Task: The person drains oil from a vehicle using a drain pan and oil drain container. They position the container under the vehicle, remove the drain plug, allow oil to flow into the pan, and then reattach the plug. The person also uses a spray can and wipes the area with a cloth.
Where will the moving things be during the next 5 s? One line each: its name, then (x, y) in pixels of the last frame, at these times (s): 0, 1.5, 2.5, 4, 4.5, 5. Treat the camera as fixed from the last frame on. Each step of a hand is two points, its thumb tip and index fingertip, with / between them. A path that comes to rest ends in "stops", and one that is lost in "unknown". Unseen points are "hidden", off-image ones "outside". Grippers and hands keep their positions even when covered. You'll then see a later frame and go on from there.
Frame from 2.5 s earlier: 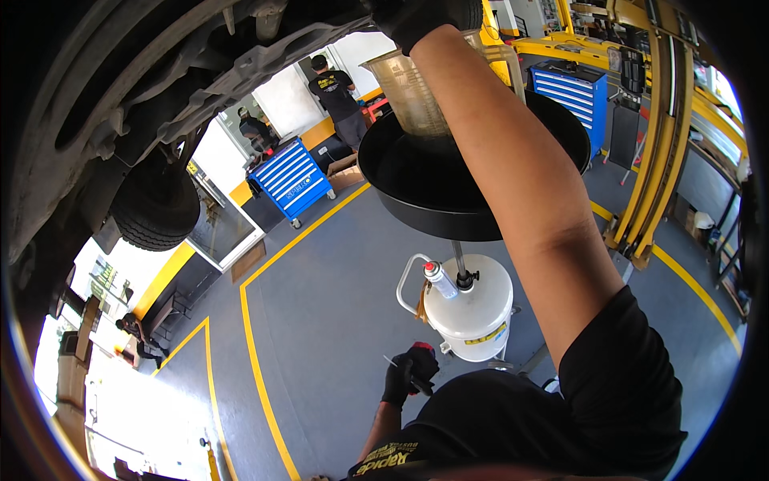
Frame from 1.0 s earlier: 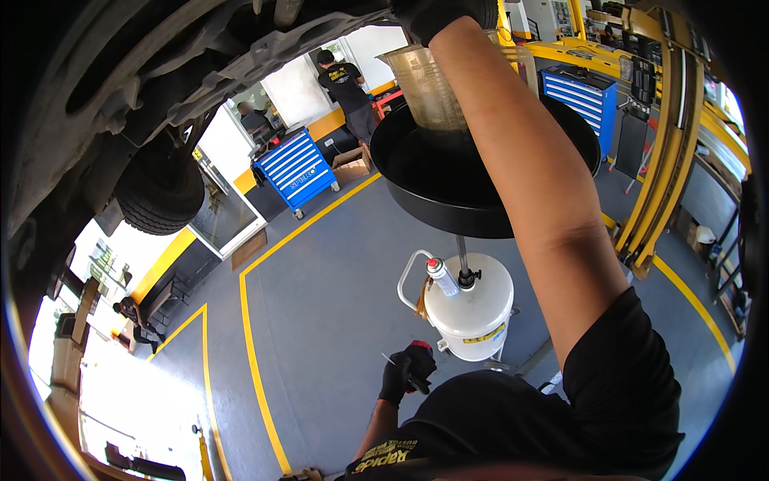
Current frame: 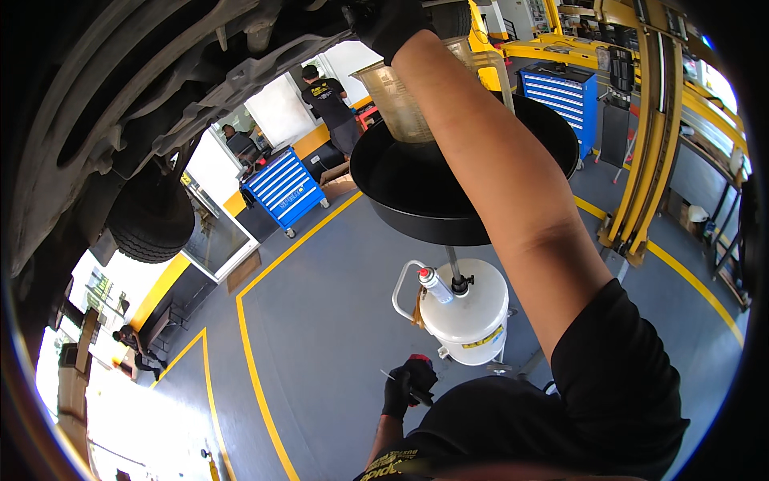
black cloth with red trim: (421, 373) (422, 372) (423, 369) (427, 380) (405, 439) (408, 448)
thin screwdriver with dark handle: (408, 390) (409, 388) (409, 385) (417, 394) (389, 443) (391, 454)
left hand: (406, 373)/(408, 370) (408, 373)/(412, 370) (409, 370)/(412, 367) (416, 379)/(418, 374) (420, 440)/(416, 441) (417, 452)/(415, 451)
right hand: outside (351, 1)/(350, 1) outside (385, 27)/outside (418, 31)/(414, 15) (406, 35)/(405, 17)

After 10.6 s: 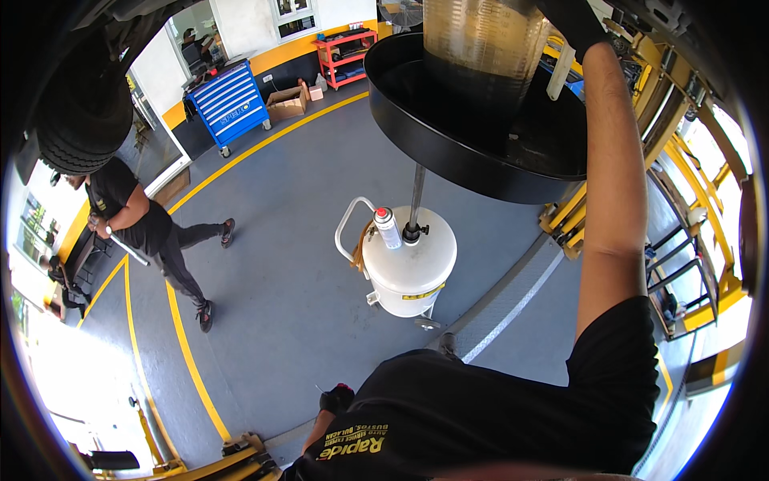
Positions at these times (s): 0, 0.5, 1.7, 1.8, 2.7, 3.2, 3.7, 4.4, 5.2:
black cloth with red trim: (344, 393) (343, 392) (344, 393) (344, 393) (344, 389) (332, 394) (328, 389) (360, 301) (421, 299)
thin screwdriver with dark handle: (326, 393) (325, 393) hidden hidden hidden hidden (320, 397) (346, 319) (395, 305)
left hand: (351, 403)/(350, 397) (350, 398)/(348, 396) (351, 401)/(350, 396) (351, 402)/(350, 397) (351, 397)/(349, 395) (340, 403)/(339, 401) (332, 388)/(331, 391) (336, 305)/(347, 291) (391, 292)/(399, 285)
right hand: outside outside outside outside outside (607, 64)/(625, 53) (573, 128)/(566, 101) (414, 251)/(379, 257) (439, 290)/(439, 292)

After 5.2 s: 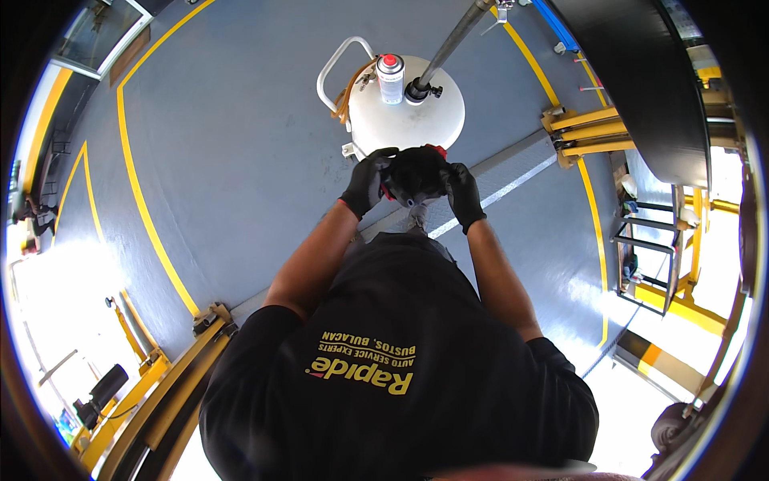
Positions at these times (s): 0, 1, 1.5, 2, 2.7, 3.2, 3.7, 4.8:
white spray can with red top: (390, 79) (390, 79) (382, 75) (413, 217) (452, 258) (588, 196) (678, 181) (682, 159)
black cloth with red trim: (416, 174) (432, 119) (432, 119) (432, 119) (432, 119) hidden hidden hidden
thin screwdriver with dark handle: (386, 180) (416, 83) (416, 145) (415, 198) (562, 189) (603, 188) (687, 177) (693, 164)
left hand: (385, 163)/(394, 155) (423, 88)/(415, 78) (397, 70)/(367, 57) (427, 218)/(409, 200) (474, 283)/(459, 270) (592, 201)/(592, 188) (678, 183)/(681, 174) (682, 156)/(680, 148)
right hand: (442, 170)/(440, 171) (492, 299)/(490, 300) (432, 355)/(427, 361) (495, 330)/(496, 328) (531, 299)/(529, 299) (539, 316)/(534, 318) (617, 261)/(614, 261) (683, 193)/(682, 190)

